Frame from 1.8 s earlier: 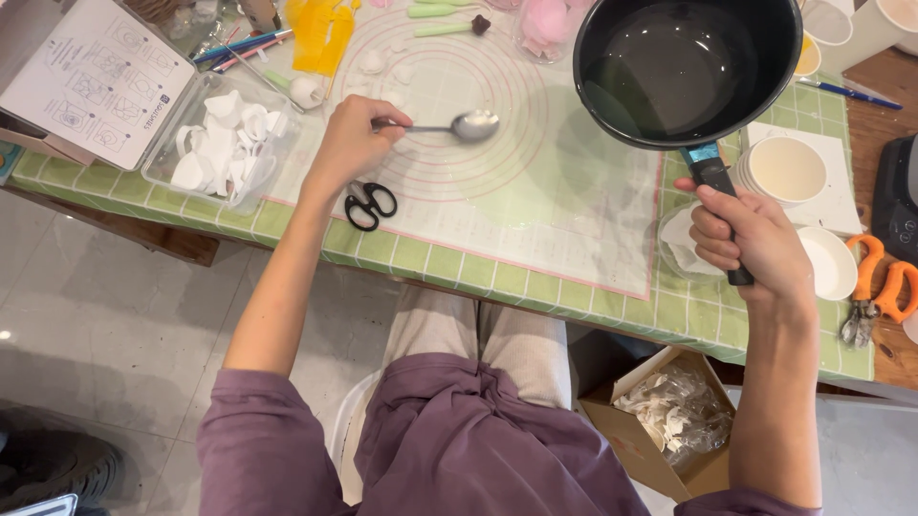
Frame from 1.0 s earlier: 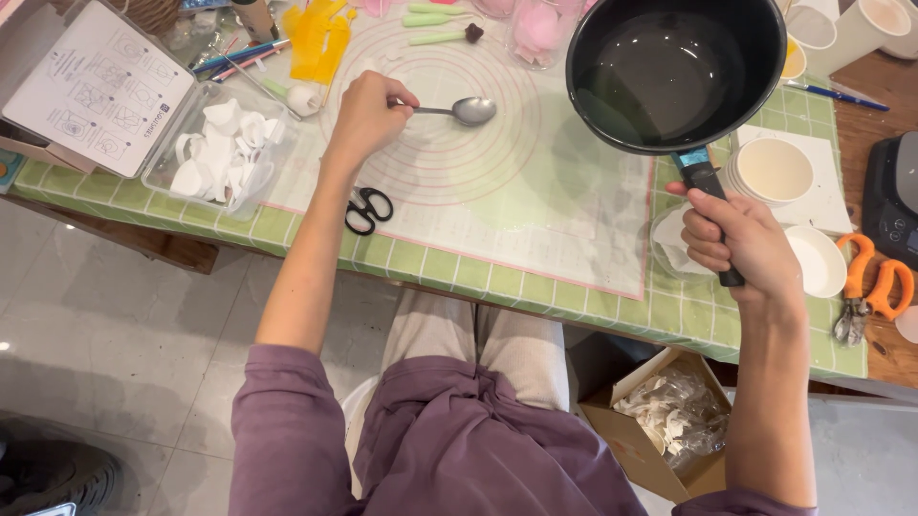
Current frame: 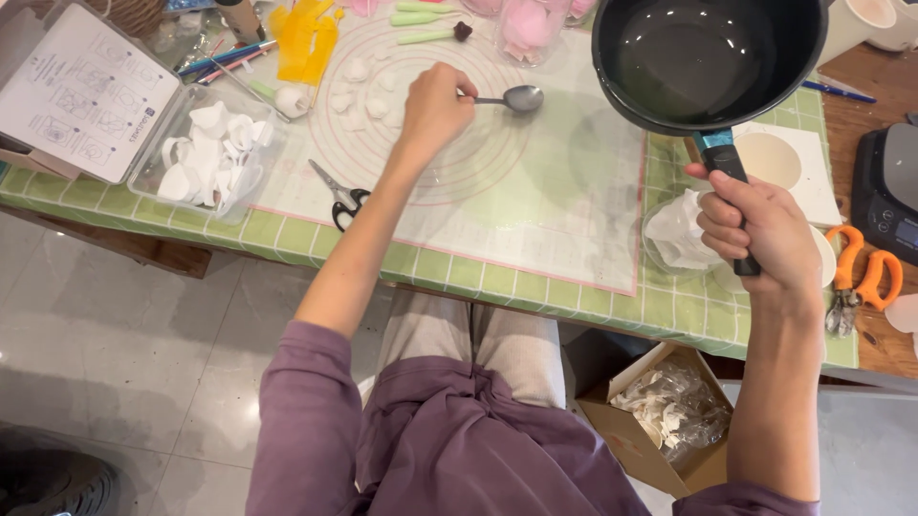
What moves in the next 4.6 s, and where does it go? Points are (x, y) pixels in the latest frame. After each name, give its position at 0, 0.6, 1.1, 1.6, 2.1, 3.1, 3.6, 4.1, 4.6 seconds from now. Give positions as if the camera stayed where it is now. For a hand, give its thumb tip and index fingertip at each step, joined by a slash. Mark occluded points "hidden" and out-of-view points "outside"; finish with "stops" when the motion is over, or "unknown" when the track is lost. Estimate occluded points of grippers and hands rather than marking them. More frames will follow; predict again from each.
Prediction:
black saucepan: (709, 52) (696, 64) (687, 66) (693, 67) (688, 66) (679, 63) (676, 65) (677, 62) (684, 61)
metal spoon: (502, 100) (562, 122) (565, 165) (580, 131) (555, 183) (538, 179) (481, 200) (435, 149) (444, 148)
left hand: (464, 100)/(472, 95) (527, 115)/(533, 112) (521, 148)/(533, 145) (545, 129)/(552, 124) (509, 168)/(520, 164) (488, 172)/(500, 164) (427, 187)/(438, 181) (380, 152)/(389, 145) (391, 149)/(403, 139)
right hand: (721, 178)/(692, 175) (711, 182)/(685, 179) (703, 186)/(678, 184) stops

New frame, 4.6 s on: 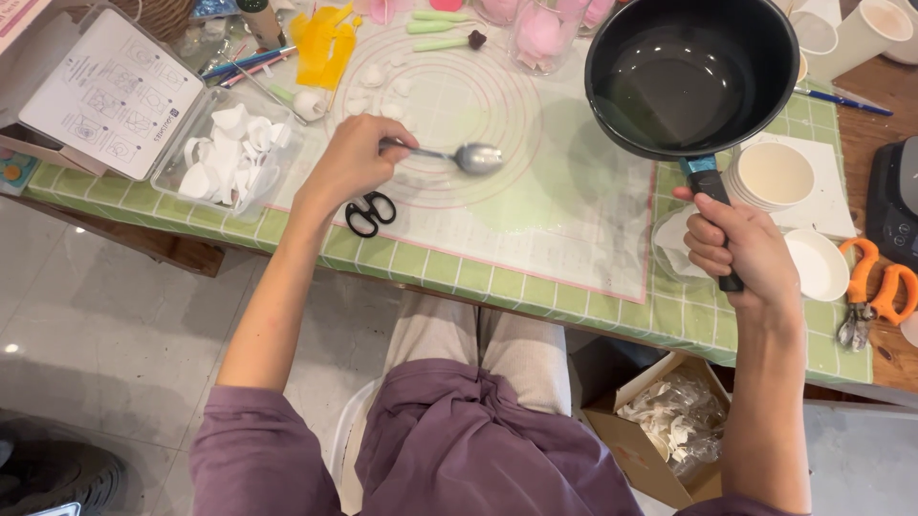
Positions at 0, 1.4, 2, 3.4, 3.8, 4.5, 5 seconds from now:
black saucepan: (691, 75) (692, 73) (694, 69) (643, 83) (627, 79) (627, 85) (618, 88)
metal spoon: (453, 156) (460, 129) (496, 114) (542, 84) (520, 77) (559, 82) (544, 82)
left hand: (402, 156)/(414, 147) (412, 133)/(420, 125) (453, 112)/(462, 107) (481, 82)/(490, 74) (459, 80)/(467, 71) (498, 80)/(508, 71) (488, 79)/(498, 71)
right hand: (705, 199)/(679, 195) (701, 199)/(677, 195) (705, 197)/(679, 194) (668, 212)/(643, 206) (656, 209)/(632, 204) stops

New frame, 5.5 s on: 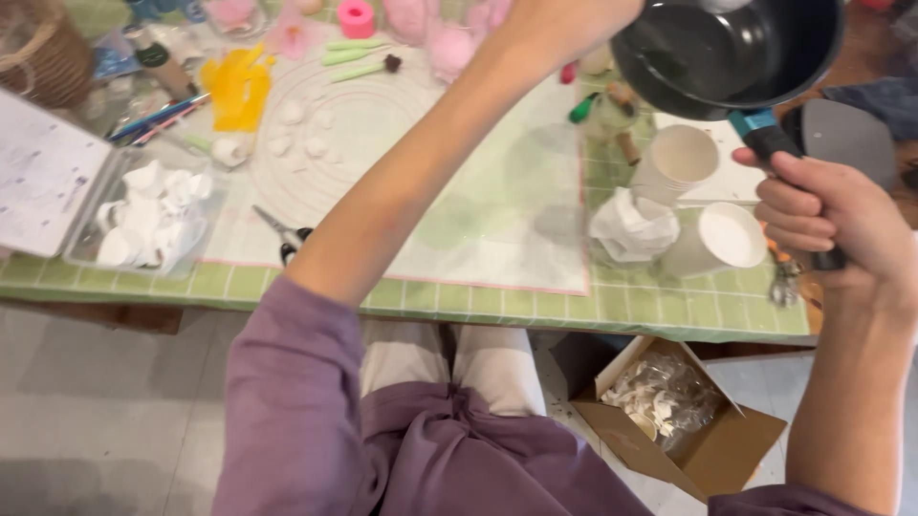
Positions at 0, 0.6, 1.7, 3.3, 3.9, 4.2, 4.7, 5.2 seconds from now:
black saucepan: (727, 43) (772, 128) (753, 130) stops
metal spoon: (703, 3) (722, 116) (732, 145) stops
clear glass bowl: (633, 232) (633, 232) (633, 232) (633, 232) (633, 232) (633, 232) (650, 237) (663, 263)
crumpled white paper towel: (633, 225) (633, 225) (633, 225) (633, 225) (633, 225) (633, 225) (661, 230) (659, 275)
left hand: outside/(607, 16) (707, 71)/(719, 47) (684, 75)/(683, 54) (545, 255)/(545, 228) (508, 235)/(510, 217) (505, 235)/(509, 218) (631, 282)/(666, 227) (648, 318)/(652, 291)
right hand: (781, 167)/(740, 166) (797, 219)/(774, 217) (831, 191)/(855, 185) (683, 247)/(681, 243) (588, 264)/(584, 259) (587, 276)/(578, 274) (676, 321)/(659, 316) (709, 330)/(701, 297)

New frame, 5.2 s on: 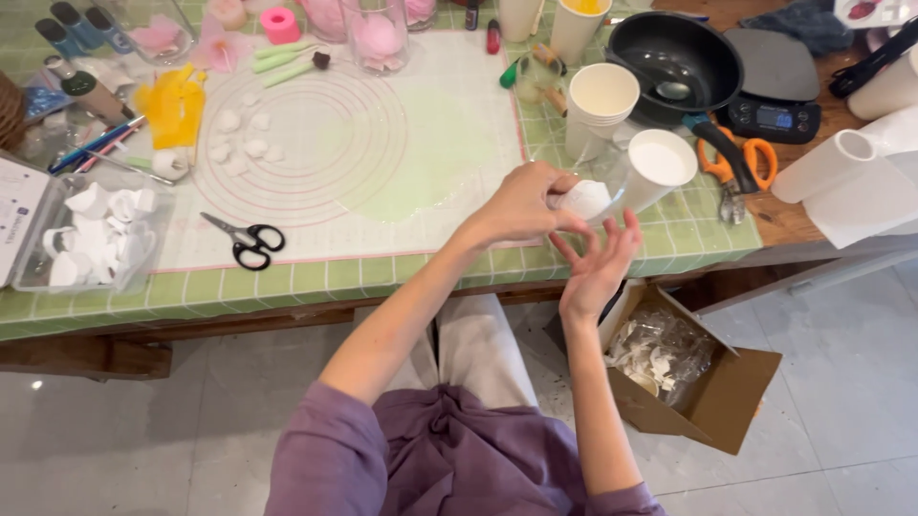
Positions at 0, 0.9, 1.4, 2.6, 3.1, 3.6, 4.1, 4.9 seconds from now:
clear glass bowl: (585, 186) (567, 199) (611, 211) (606, 213) (608, 203) (600, 217) (635, 216) (624, 226)
crumpled white paper towel: (584, 198) (569, 206) (494, 158) (576, 196) (599, 203) (591, 183) (550, 176) (636, 178)
left hand: (576, 235)/(578, 212) (574, 245)/(584, 200) (465, 129)/(503, 127) (573, 252)/(576, 246) (571, 187)/(602, 166) (545, 213)/(569, 197) (533, 187)/(549, 169) (604, 189)/(649, 176)
right hand: (632, 235)/(625, 211) (615, 190)/(589, 169) (671, 208)/(623, 179) (662, 194)/(607, 185) (666, 195)/(624, 165) (658, 188)/(602, 182) (696, 207)/(638, 194) (682, 208)/(618, 200)

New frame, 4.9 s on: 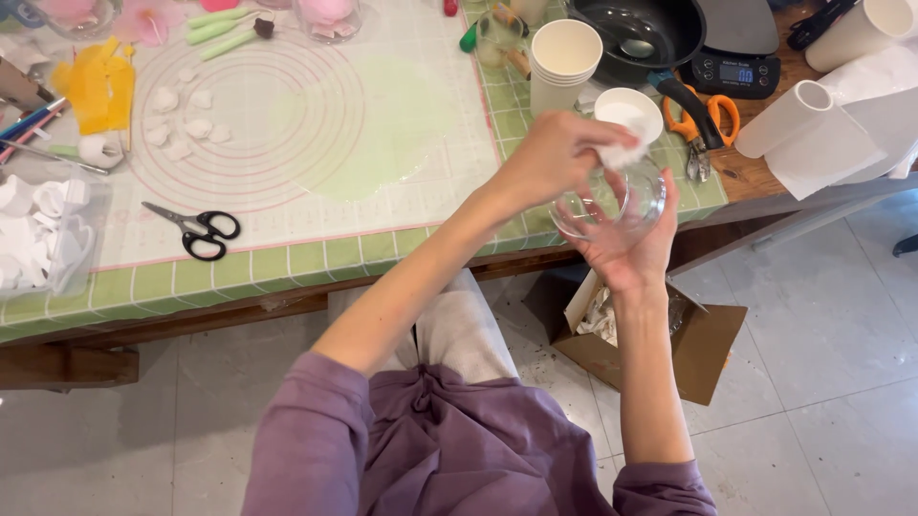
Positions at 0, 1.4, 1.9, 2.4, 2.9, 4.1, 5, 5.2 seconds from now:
clear glass bowl: (608, 196) (657, 178) (704, 177) (663, 192) (646, 206) (616, 201) (620, 187) (618, 184)
crumpled white paper towel: (620, 146) (653, 126) (580, 190) (653, 215) (631, 197) (633, 141) (580, 159) (592, 159)
left hand: (590, 158)/(635, 142) (628, 147)/(644, 129) (569, 202)/(579, 189) (648, 227)/(653, 212) (643, 178)/(614, 152) (624, 145)/(638, 140) (588, 106)/(591, 150) (606, 116)/(602, 105)
right hand: (669, 174)/(603, 170) (716, 184)/(699, 158) (772, 201)/(704, 161) (731, 234)/(716, 189) (703, 241)/(693, 187) (695, 198)/(639, 169) (663, 175)/(587, 164) (667, 173)/(587, 159)

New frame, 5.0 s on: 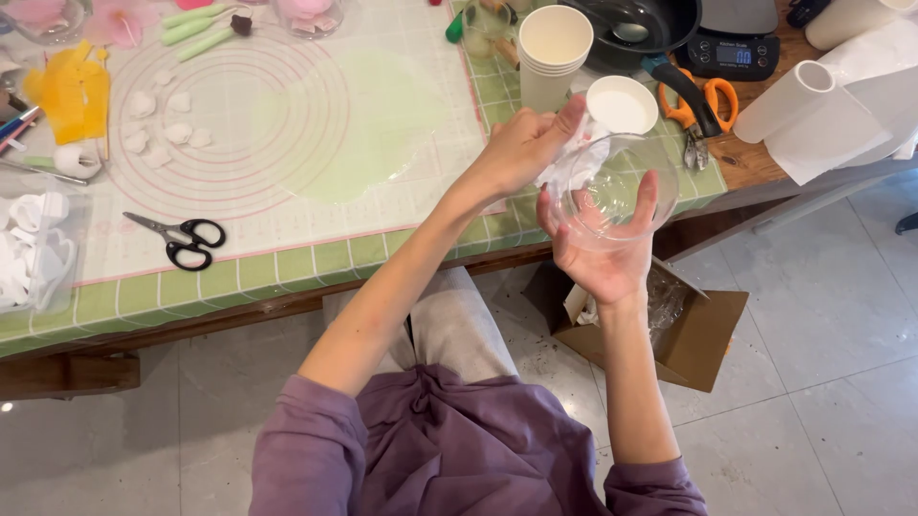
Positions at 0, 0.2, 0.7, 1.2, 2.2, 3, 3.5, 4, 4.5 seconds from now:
clear glass bowl: (614, 188) (612, 185) (596, 184) (573, 153) (598, 189) (598, 190) (592, 190) (510, 145) (535, 165)
crumpled white paper towel: (572, 161) (585, 160) (607, 159) (627, 193) (612, 218) (615, 219) (609, 218) (622, 193) (597, 181)
left hand: (578, 106)/(584, 150) (596, 119)/(593, 106) (577, 236)/(614, 213) (540, 205)/(545, 212) (563, 239)/(563, 239) (566, 242)/(568, 243) (559, 240)/(565, 244) (461, 157)/(461, 172) (493, 175)/(490, 188)
right hand: (658, 174)/(579, 165) (662, 173)/(579, 160) (657, 161)/(611, 134) (653, 176)/(661, 137) (652, 177)/(620, 173) (653, 179)/(623, 175) (646, 181)/(613, 172) (638, 188)/(641, 153) (596, 158)/(608, 152)

